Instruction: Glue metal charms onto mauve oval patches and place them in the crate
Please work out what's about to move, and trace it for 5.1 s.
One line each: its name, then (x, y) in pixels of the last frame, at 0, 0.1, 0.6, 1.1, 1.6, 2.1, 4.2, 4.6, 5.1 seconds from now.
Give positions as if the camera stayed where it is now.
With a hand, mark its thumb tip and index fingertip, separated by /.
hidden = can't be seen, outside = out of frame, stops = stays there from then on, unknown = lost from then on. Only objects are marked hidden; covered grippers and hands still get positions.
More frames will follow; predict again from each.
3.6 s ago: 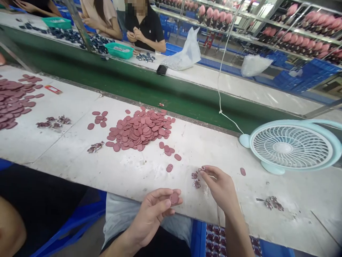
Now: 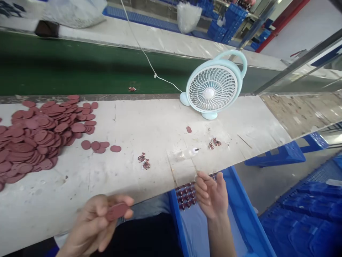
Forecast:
clear plastic glue bottle: (183, 155) (183, 155) (185, 179) (179, 193) (178, 195) (177, 198) (167, 154) stops
mauve oval patch: (117, 211) (130, 211) (139, 197) (135, 199) (133, 199) (133, 199) (67, 168) (101, 179) (105, 181)
small metal charm: (132, 89) (132, 89) (132, 89) (132, 89) (132, 89) (132, 89) (148, 83) (129, 175) (129, 173)
left hand: (115, 214)/(111, 216) (125, 212)/(122, 208) (137, 202)/(141, 188) (134, 205)/(142, 188) (133, 205)/(138, 189) (132, 203)/(138, 188) (51, 172)/(74, 162) (98, 186)/(108, 172) (105, 185)/(103, 188)
right hand: (218, 170)/(199, 172) (209, 160)/(189, 159) (172, 185)/(167, 178) (153, 199)/(158, 184) (152, 202)/(158, 187) (149, 205)/(155, 187) (130, 66)/(130, 72) (108, 178)/(117, 173) (112, 180)/(114, 174)

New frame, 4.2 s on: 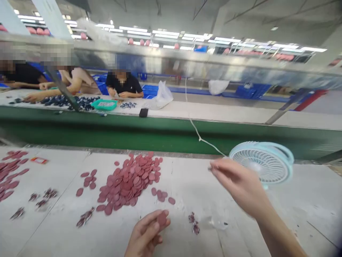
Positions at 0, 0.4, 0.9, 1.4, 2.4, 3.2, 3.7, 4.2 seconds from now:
mauve oval patch: (161, 220) (181, 238) (184, 242) (189, 238) (193, 237) outside outside outside
mauve oval patch: (172, 201) (172, 201) (172, 201) (172, 201) (172, 201) (172, 201) (173, 201) (169, 213)
small metal charm: (211, 167) (188, 239) (187, 236) (193, 234) (195, 235) outside outside outside
left hand: (160, 223)/(162, 214) (181, 245)/(182, 232) (184, 246)/(182, 249) (190, 245)/(188, 246) (191, 244)/(191, 242) (174, 212)/(178, 207) (178, 204)/(179, 198) (173, 213)/(171, 206)
right hand: (210, 169)/(206, 168) (187, 240)/(186, 235) (187, 243)/(184, 235) (193, 240)/(191, 232) (197, 240)/(194, 232) outside outside outside

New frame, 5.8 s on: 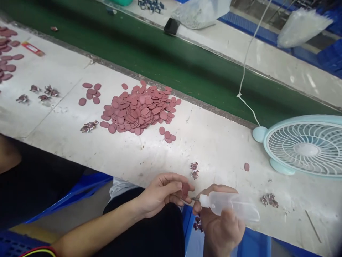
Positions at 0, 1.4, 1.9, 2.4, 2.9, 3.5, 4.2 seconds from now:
clear plastic glue bottle: (232, 206) hidden (226, 220) (228, 191) (229, 179) stops
mauve oval patch: (185, 189) (176, 192) (177, 195) (176, 191) (173, 182) (179, 187) (190, 194)
small metal charm: (195, 174) (195, 174) (195, 174) (195, 174) (194, 173) (205, 180) (187, 192)
left hand: (184, 185)/(189, 183) (178, 197)/(185, 185) (178, 200)/(185, 187) (176, 194)/(183, 182) (170, 184)/(175, 175) (176, 188)/(180, 180) (184, 197)/(184, 188)

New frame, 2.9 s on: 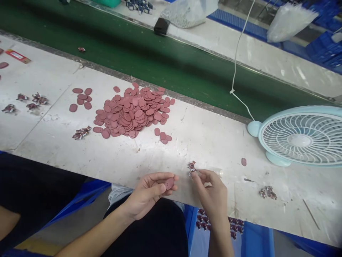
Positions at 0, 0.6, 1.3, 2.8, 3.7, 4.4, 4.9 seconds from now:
mauve oval patch: (169, 183) (174, 188) (184, 194) (193, 192) (247, 254) (241, 241) hidden
small metal charm: (192, 172) (204, 178) (187, 193) (198, 188) outside (242, 244) hidden
left hand: (166, 186)/(172, 176) (173, 189)/(177, 181) (181, 197)/(182, 189) (180, 184)/(183, 184) unknown
right hand: (196, 178)/(201, 174) (202, 180)/(203, 180) (187, 198)/(187, 195) (202, 196)/(200, 190) (250, 254)/(250, 253) (241, 237)/(244, 238) (259, 237)/(250, 232)

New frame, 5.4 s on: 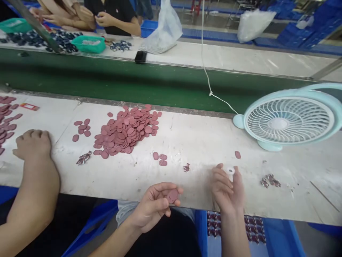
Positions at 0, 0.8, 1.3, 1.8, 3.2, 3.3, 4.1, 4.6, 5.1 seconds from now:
clear plastic glue bottle: (228, 173) (216, 210) (219, 214) (215, 215) (220, 169) stops
mauve oval patch: (172, 196) (177, 196) (178, 198) (176, 198) (168, 193) (169, 193) (172, 193) (174, 193) (185, 199)
small metal charm: (186, 167) (186, 167) (186, 167) (186, 167) (177, 194) (177, 192) (177, 191) (180, 191) (188, 196)
left hand: (171, 201)/(175, 186) (175, 198)/(185, 191) (174, 199)/(182, 190) (173, 199)/(181, 190) (166, 195)/(167, 185) (167, 197)/(168, 186) (170, 198)/(170, 198) (173, 196)/(173, 197) (183, 203)/(184, 202)
right hand: (234, 167)/(226, 163) (189, 216)/(196, 188) (185, 217)/(193, 187) (198, 209)/(199, 195) (178, 196)/(175, 190) (175, 195)/(173, 191) (175, 196)/(174, 195) (177, 197)/(177, 194) (189, 204)/(188, 200)

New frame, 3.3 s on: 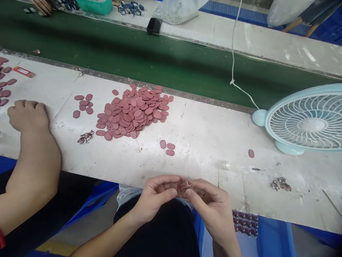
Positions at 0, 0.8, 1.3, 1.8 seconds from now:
mauve oval patch: (180, 187) (183, 187) (185, 187) (197, 195)
small metal charm: (186, 186) (187, 184) (189, 185) (198, 191)
left hand: (177, 190)/(179, 179) (180, 191)/(180, 192) (183, 190)/(183, 191) (194, 199)/(194, 197)
right hand: (187, 190)/(185, 185) (186, 191)/(185, 189) (189, 192)/(188, 188) (202, 201)/(200, 196)

